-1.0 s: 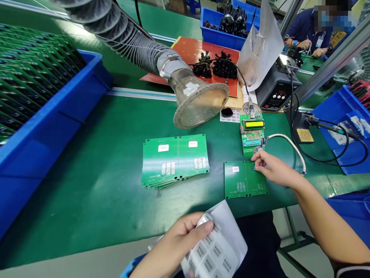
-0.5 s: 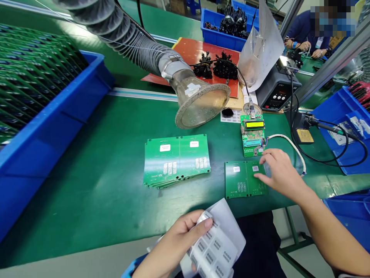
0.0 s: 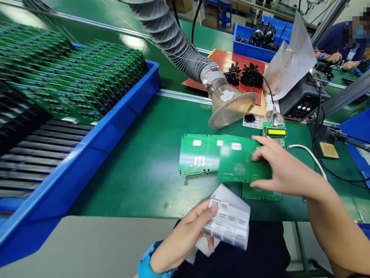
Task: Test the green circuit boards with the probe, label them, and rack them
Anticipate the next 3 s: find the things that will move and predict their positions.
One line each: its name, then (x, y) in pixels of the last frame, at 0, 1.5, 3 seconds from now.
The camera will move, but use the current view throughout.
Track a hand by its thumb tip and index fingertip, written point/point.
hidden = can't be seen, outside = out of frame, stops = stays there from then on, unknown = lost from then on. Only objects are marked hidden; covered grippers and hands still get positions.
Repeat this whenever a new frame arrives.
white label sheet: (228, 220) (231, 220) (221, 231)
green circuit board: (244, 160) (209, 150) (209, 150)
green circuit board: (260, 192) (260, 192) (266, 179)
left hand: (221, 205)/(225, 213) (229, 201)/(223, 223) (205, 221)/(211, 216)
right hand: (253, 185)/(253, 165) (255, 171)/(256, 175) (274, 198)/(277, 187)

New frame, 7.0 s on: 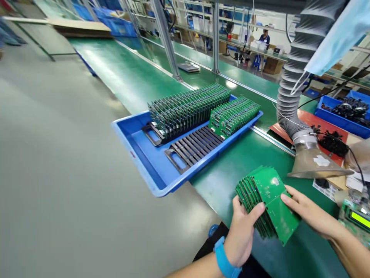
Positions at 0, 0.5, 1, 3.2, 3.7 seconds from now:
stack of green circuit boards: (268, 204) (174, 137) (188, 137) (190, 139) (190, 141)
left hand: (263, 203)/(252, 191) (163, 130)/(172, 129) (181, 139)/(175, 134) (193, 119)/(190, 120) (195, 120)/(189, 121)
right hand: (280, 194)/(270, 183) (186, 128)/(182, 127) (197, 125)/(193, 135) (209, 121)/(209, 125) (212, 122)/(213, 127)

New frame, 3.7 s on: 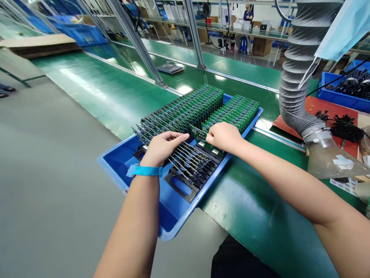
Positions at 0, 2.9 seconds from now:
right hand: (211, 136)/(213, 140) (210, 153)/(212, 155)

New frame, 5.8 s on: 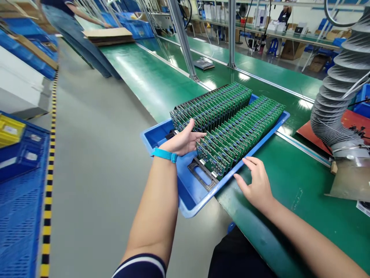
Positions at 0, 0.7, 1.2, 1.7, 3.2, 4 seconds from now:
blue tray with circuit board racks: (214, 143) (209, 141) (208, 138) (194, 119) (196, 154) (209, 127)
left hand: (194, 118)/(211, 136) (205, 121)/(214, 141) (197, 187)/(198, 189) (190, 153)/(182, 161) (201, 210)/(193, 217) (218, 161)/(207, 168)
right hand: (237, 176)/(241, 160) (237, 172)/(246, 155) (240, 161)/(245, 146) (217, 145)/(218, 135) (229, 190)/(232, 175) (234, 203)/(229, 186)

